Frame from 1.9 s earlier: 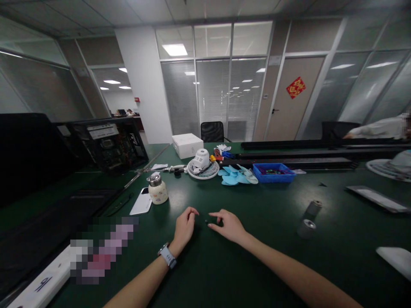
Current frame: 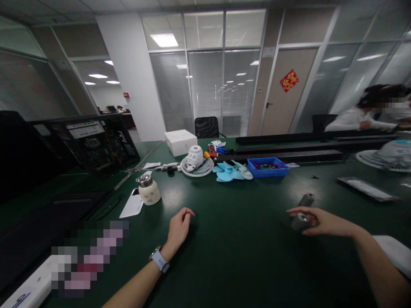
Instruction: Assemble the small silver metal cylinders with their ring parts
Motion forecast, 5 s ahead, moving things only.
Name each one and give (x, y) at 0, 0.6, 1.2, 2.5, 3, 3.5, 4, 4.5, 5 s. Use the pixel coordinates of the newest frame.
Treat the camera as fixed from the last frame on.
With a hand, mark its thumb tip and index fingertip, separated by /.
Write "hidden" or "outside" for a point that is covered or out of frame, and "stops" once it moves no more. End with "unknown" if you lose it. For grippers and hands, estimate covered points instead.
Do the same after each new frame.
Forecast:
silver metal cylinder: (300, 222) (287, 215) (228, 226) (229, 226) (254, 212) (309, 212) stops
small dark metal ring: (303, 216) (290, 211) (228, 221) (208, 226) (208, 226) (208, 226) (208, 226) (259, 197) (312, 204)
right hand: (305, 224)/(293, 211) (283, 222)/(276, 213) (228, 239)/(224, 216) (229, 239)/(226, 219) (251, 217)/(250, 208) (311, 212)/(313, 206) (214, 228)/(212, 217) (262, 202)/(258, 198) (314, 207)/(313, 206)

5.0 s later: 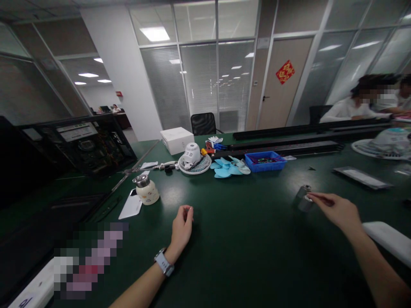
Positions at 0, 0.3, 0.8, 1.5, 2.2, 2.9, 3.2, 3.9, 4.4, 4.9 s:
silver metal cylinder: (306, 204) (306, 204) (306, 204) (307, 202) (225, 216) (228, 216) (226, 217) (228, 215) (311, 206) (310, 205)
small dark metal ring: (308, 195) (308, 196) (308, 199) (309, 198) (225, 212) (228, 211) (209, 209) (208, 217) stops
left hand: (193, 208)/(192, 211) (193, 209)/(192, 210) (192, 208)/(192, 210) (193, 210)/(193, 211) (193, 210)/(193, 210) (227, 210)/(227, 208) (208, 212)/(209, 209) (192, 215)/(197, 222) (193, 216)/(197, 223) (192, 215)/(196, 217)
right hand: (311, 198)/(309, 197) (310, 198)/(310, 198) (309, 198)/(314, 190) (304, 206)/(308, 198) (224, 223)/(222, 211) (223, 228)/(222, 211) (223, 228)/(222, 211) (227, 220)/(225, 209) (304, 206)/(308, 201) (249, 215)/(246, 204)

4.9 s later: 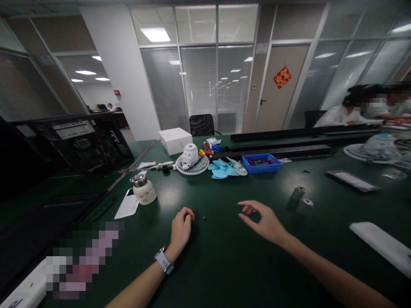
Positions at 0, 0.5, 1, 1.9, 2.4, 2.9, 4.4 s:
silver metal cylinder: (297, 194) (297, 194) (297, 194) (297, 194) (297, 194) hidden (225, 214)
small dark metal ring: (204, 217) (211, 215) (307, 199) stops
left hand: (189, 215)/(194, 218) (189, 216)/(193, 218) (190, 216)/(194, 218) (191, 215)/(194, 218) (191, 216)/(195, 218) (190, 217)/(195, 218) (226, 207)/(226, 205)
right hand: (245, 215)/(243, 204) (215, 215)/(213, 214) (308, 200)/(307, 199) stops

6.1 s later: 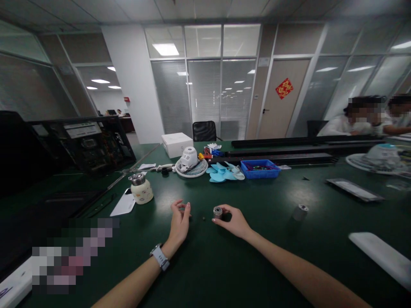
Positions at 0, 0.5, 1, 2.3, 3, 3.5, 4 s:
silver metal cylinder: (301, 212) (301, 212) (301, 212) (301, 212) (301, 212) (300, 213) (260, 202)
silver metal cylinder: (218, 213) (278, 188) hidden (288, 198) stops
small dark metal ring: (204, 218) (204, 218) (204, 218) (291, 193) (288, 193) (292, 195) (292, 195)
small dark metal ring: (303, 207) (303, 207) (303, 207) (303, 207) (303, 207) (303, 207) (262, 197)
right hand: (214, 221)/(214, 210) (273, 190)/(275, 186) unknown

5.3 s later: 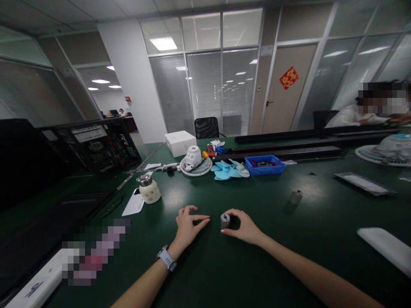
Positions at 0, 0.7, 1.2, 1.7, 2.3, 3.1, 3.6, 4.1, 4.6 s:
silver metal cylinder: (225, 222) (285, 206) (297, 209) stops
silver metal cylinder: (296, 197) (296, 197) (296, 197) (296, 197) (296, 197) (293, 196) (255, 193) (226, 220) (228, 220)
small dark metal ring: (299, 192) (299, 192) (299, 192) (299, 192) (299, 192) hidden hidden (226, 214) (230, 213)
small dark metal ring: (209, 218) (208, 221) (208, 221) (207, 222) (303, 201) (300, 204) stops
left hand: (207, 220)/(206, 217) (202, 212)/(203, 212) (196, 209)/(198, 210) (192, 210)/(197, 212) (194, 209)/(198, 212) (195, 210)/(198, 212) (196, 211)/(198, 212) (209, 214)/(209, 209) (228, 210)/(228, 210)
right hand: (223, 233)/(223, 218) (283, 211)/(279, 202) (300, 198)/(304, 181) (207, 224)/(206, 220) (305, 203)/(303, 203) (297, 191)/(302, 190) (257, 198)/(256, 192) (226, 235)/(225, 204) (226, 234)/(225, 210)

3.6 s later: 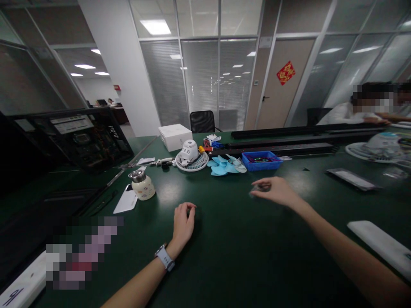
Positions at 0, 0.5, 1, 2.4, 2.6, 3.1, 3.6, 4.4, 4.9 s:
silver metal cylinder: (255, 190) (225, 217) (227, 217) (288, 191) (286, 197) stops
small dark metal ring: hidden (225, 210) (228, 210) (208, 218) (208, 218) (208, 218) (271, 181) (288, 190) (290, 190)
left hand: (193, 207)/(195, 209) (207, 210)/(207, 205) (226, 207)/(226, 206) (195, 211)/(197, 221) (196, 210)/(196, 224) (195, 207)/(197, 217) stops
right hand: (255, 194)/(254, 188) (224, 232)/(222, 201) (224, 231)/(223, 206) (284, 190)/(287, 187) (284, 194)/(287, 191) (214, 221)/(212, 208) (271, 184)/(270, 183) (289, 189)/(290, 189) (298, 199)/(298, 193)

